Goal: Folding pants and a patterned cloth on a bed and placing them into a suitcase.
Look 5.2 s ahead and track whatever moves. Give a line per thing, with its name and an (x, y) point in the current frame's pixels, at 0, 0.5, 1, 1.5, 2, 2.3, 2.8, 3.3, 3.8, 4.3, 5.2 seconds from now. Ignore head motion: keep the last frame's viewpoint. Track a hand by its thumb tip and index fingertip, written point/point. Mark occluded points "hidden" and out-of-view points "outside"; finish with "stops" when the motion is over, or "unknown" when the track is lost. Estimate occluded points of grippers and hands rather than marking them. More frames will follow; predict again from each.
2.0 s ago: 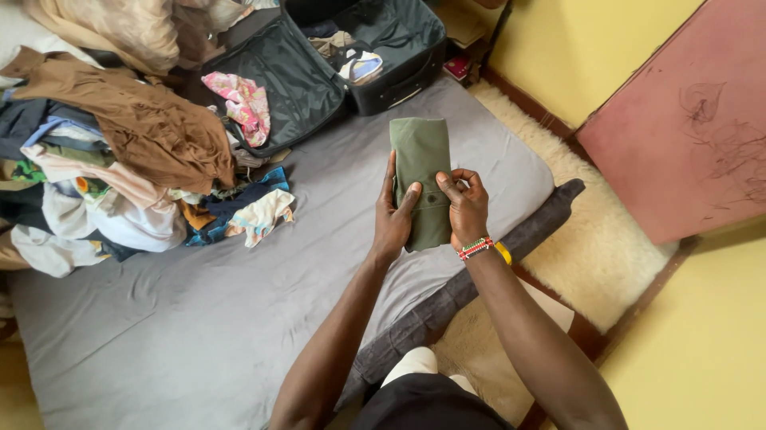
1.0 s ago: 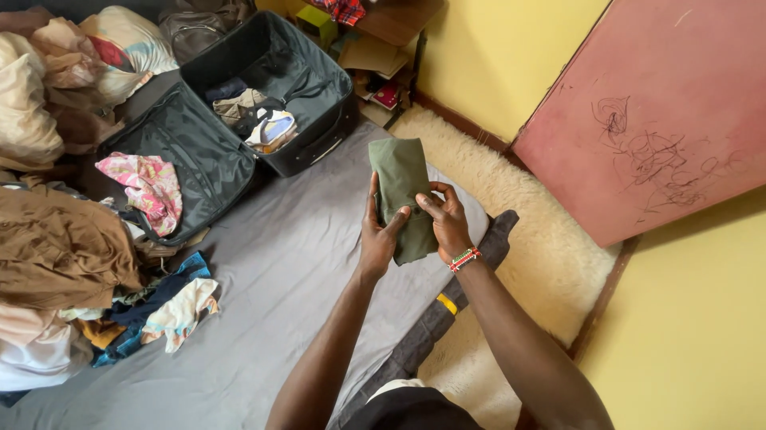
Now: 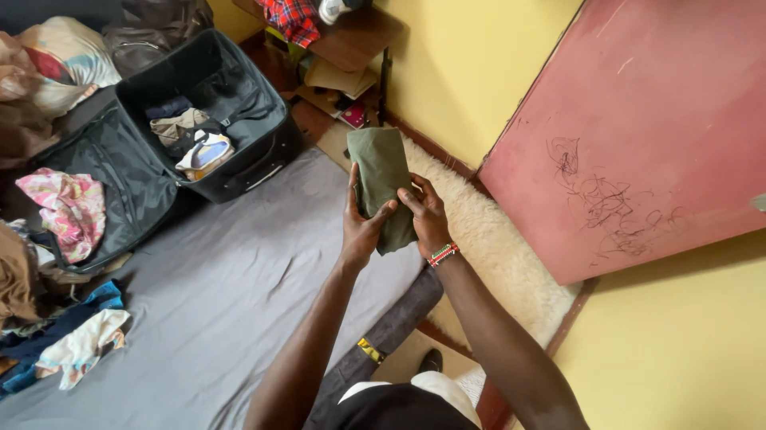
folded olive green pants: (383, 188) (477, 136) (509, 93) (510, 51) (460, 17) (423, 9) (350, 6) outside (218, 17) (193, 32) (187, 74)
left hand: (396, 204)/(355, 162) (481, 156)/(445, 117) (511, 114)/(478, 79) (506, 77)/(477, 46) (458, 43)/(419, 30) (422, 36)/(383, 27) (356, 28)/(317, 28) (287, 11)/(249, 17) (239, 38)/(204, 50) (214, 47)/(192, 71) (208, 79)/(202, 98)
right hand: (402, 190)/(403, 173) (484, 144)/(485, 121) (509, 107)/(509, 94) (509, 69)/(504, 57) (452, 38)/(440, 25) (415, 31)/(401, 23) (347, 31)/(334, 28) (280, 17)/(270, 17) (228, 34)/(219, 37) (202, 43)/(193, 51) (190, 75)/(175, 78)

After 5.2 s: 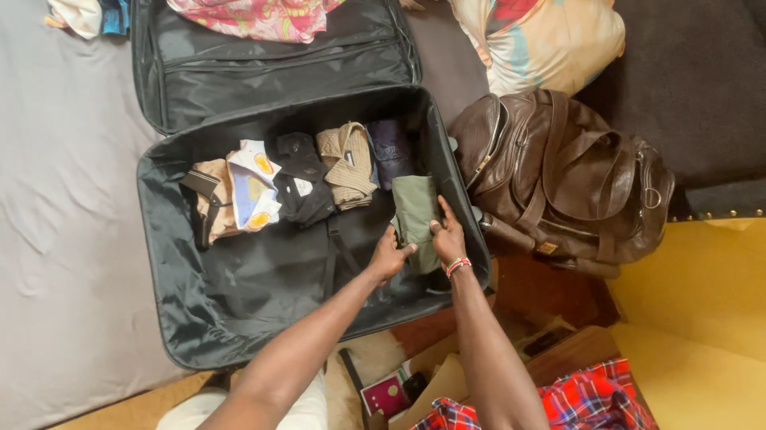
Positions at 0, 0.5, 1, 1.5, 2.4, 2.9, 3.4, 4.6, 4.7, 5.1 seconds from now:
folded olive green pants: (416, 222) (413, 215) (419, 216) (409, 252) (409, 252) (409, 252) (409, 252) hidden hidden hidden
left hand: (416, 247)/(400, 223) (413, 240)/(392, 204) (416, 234)/(397, 200) (429, 240)/(426, 199) (27, 392)/outside outside outside outside outside outside
right hand: (431, 222)/(439, 196) (427, 222)/(423, 200) (434, 210)/(432, 202) (452, 207)/(438, 198) (12, 304)/outside outside outside outside outside outside

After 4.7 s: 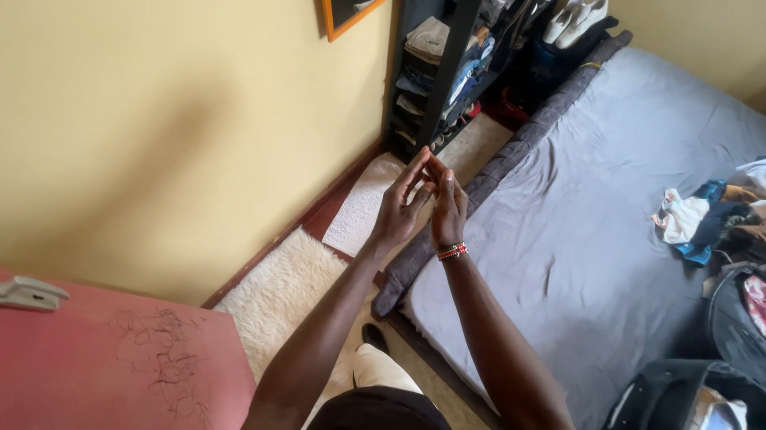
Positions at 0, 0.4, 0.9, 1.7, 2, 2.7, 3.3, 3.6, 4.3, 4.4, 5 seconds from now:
left hand: (432, 185)/(426, 151) (408, 140)/(403, 108) (408, 99)/(404, 67) (443, 65)/(451, 43) (468, 69)/(482, 47) (540, 69)/(556, 58) (591, 90)/(608, 83) (612, 100)/(629, 95) (652, 116)/(666, 117) (652, 126)/(665, 127) (610, 205)/(621, 205)
right hand: (450, 170)/(431, 153) (421, 124)/(407, 112) (419, 74)/(410, 63) (470, 56)/(463, 50) (493, 60)/(488, 54) (568, 61)/(563, 57) (622, 84)/(614, 81) (641, 96)/(634, 94) (678, 123)/(669, 128) (678, 136)/(667, 140) (611, 209)/(629, 208)

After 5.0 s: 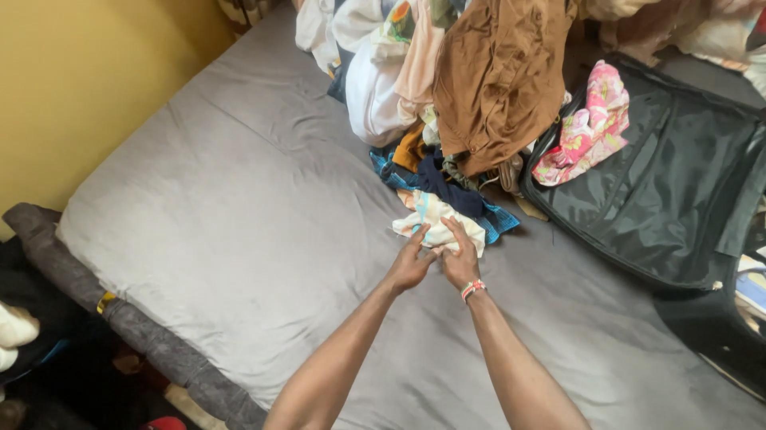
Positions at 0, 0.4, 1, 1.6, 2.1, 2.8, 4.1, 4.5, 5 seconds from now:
cream and peach patterned cloth: (439, 223) (440, 224) (435, 215) (451, 249) (457, 359) (442, 326) (344, 256) (329, 311) (371, 320)
left hand: (437, 252)/(428, 224) (429, 276)/(437, 241) (438, 271)/(431, 228) (470, 347)/(448, 307) (465, 389)/(413, 368) (372, 381)/(380, 359) outside/(203, 396) (324, 391)/(327, 349) (328, 358)/(342, 332)
right hand: (443, 252)/(442, 220) (437, 247)/(441, 219) (451, 228)/(442, 221) (470, 264)/(456, 260) (486, 320)/(471, 321) (501, 254)/(499, 232) (508, 92)/(480, 71) (365, 300)/(334, 317) (434, 352)/(420, 352)

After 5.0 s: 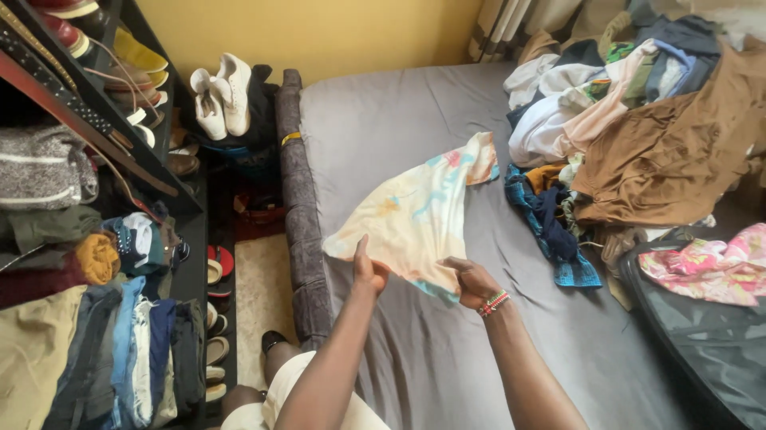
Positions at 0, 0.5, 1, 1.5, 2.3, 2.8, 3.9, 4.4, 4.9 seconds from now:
cream and peach patterned cloth: (413, 221) (440, 211) (428, 57) (388, 71) (414, 214) (423, 210) (414, 209) stops
left hand: (365, 234)/(383, 234) (340, 232)/(348, 229) (308, 58)/(314, 53) (294, 93)/(305, 96) (374, 297)/(370, 299) (374, 285)/(364, 277) (361, 154)/(366, 154) (349, 140)/(357, 143) (340, 140)/(339, 154)
right hand: (444, 259)/(432, 261) (511, 205)/(495, 209) (512, 7)/(496, 6) (509, 62)/(493, 67) (517, 258)/(521, 256) (413, 242)/(417, 228) (368, 173)/(374, 149) (365, 178)/(380, 148) (366, 178)/(373, 151)

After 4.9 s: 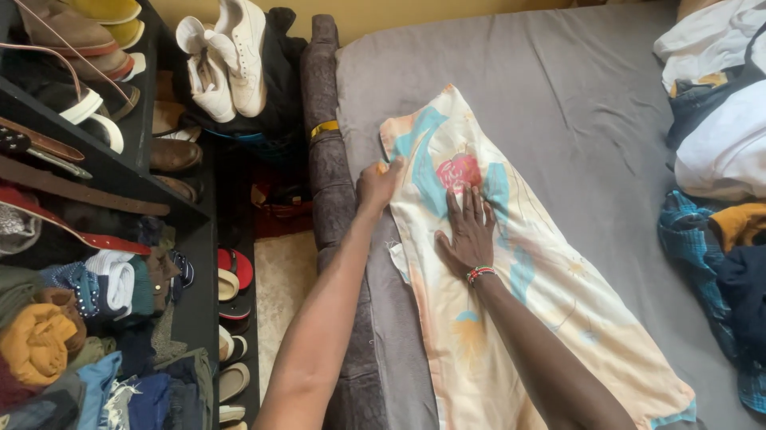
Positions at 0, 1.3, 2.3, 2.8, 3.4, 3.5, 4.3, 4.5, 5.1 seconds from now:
cream and peach patterned cloth: (509, 281) (536, 420) outside outside hidden hidden (533, 426) (513, 374) (496, 328)
left hand: (394, 156)/(390, 173) (447, 308)/(441, 283) (462, 368)/(485, 353) (456, 426)/(460, 388) unknown
right hand: (438, 235)/(453, 189) (512, 285)/(506, 283) outside outside outside outside (587, 216)/(581, 211) (559, 193)/(562, 181) (486, 205)/(513, 165)

